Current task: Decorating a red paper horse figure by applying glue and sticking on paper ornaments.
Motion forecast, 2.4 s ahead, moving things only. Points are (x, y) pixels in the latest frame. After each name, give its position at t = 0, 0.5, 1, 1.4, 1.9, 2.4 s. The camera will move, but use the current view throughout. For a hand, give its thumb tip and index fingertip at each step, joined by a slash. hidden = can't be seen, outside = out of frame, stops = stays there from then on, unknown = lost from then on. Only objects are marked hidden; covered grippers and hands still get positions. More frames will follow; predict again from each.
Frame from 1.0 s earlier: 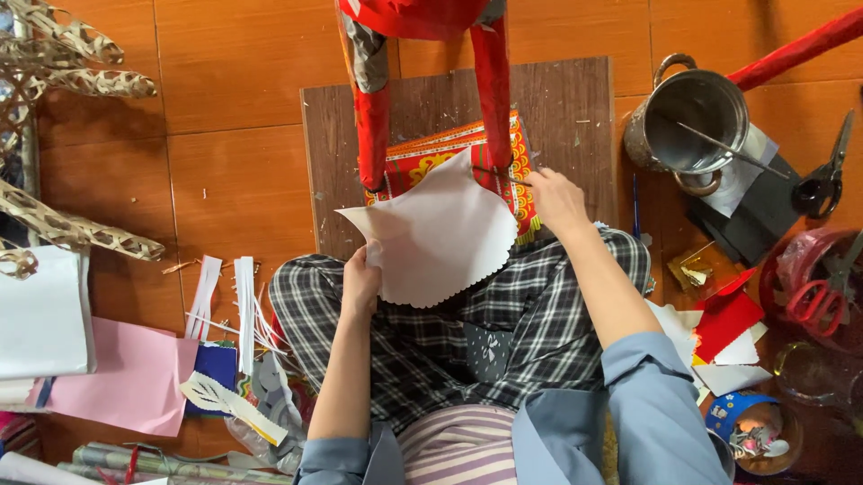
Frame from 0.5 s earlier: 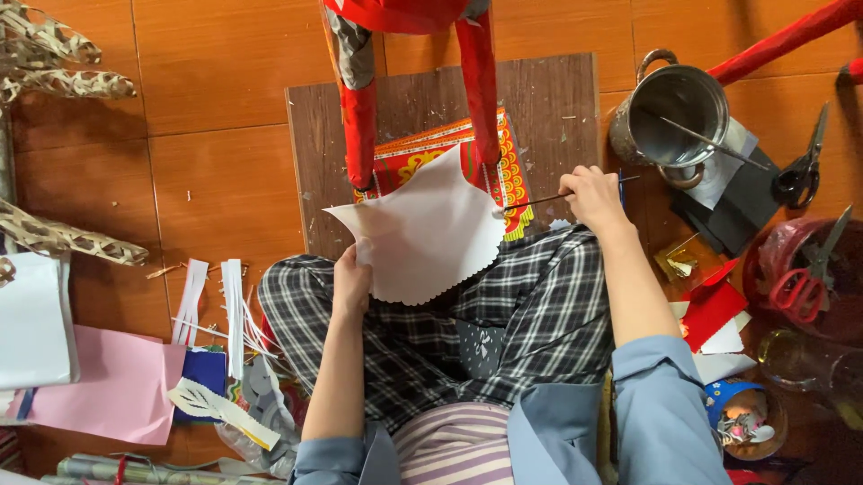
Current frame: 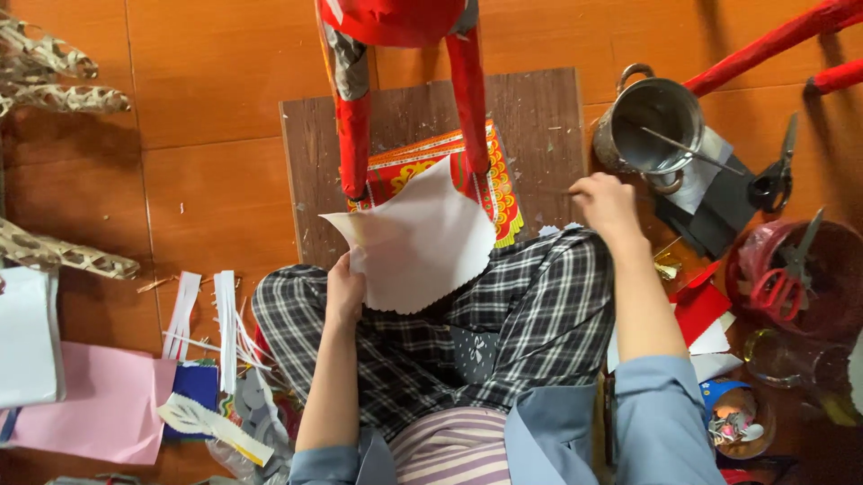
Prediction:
scalloped paper ornament with white back: (419, 242) (417, 245) (414, 249) (422, 259) (429, 262) (456, 313)
thin dark glue brush: (572, 193) (650, 171) stops
red paper horse figure: (398, 23) (398, 23) outside outside outside outside
left hand: (360, 280)/(360, 248) (363, 270)/(361, 237) (370, 273)/(370, 239) (381, 289)/(381, 248) (434, 293)/(419, 251) (357, 239)/(359, 217)
right hand: (577, 197)/(575, 193) (531, 189)/(532, 162) (455, 148)/(469, 121) (461, 184)/(480, 149) (409, 233)/(409, 225) (448, 300)/(452, 302)

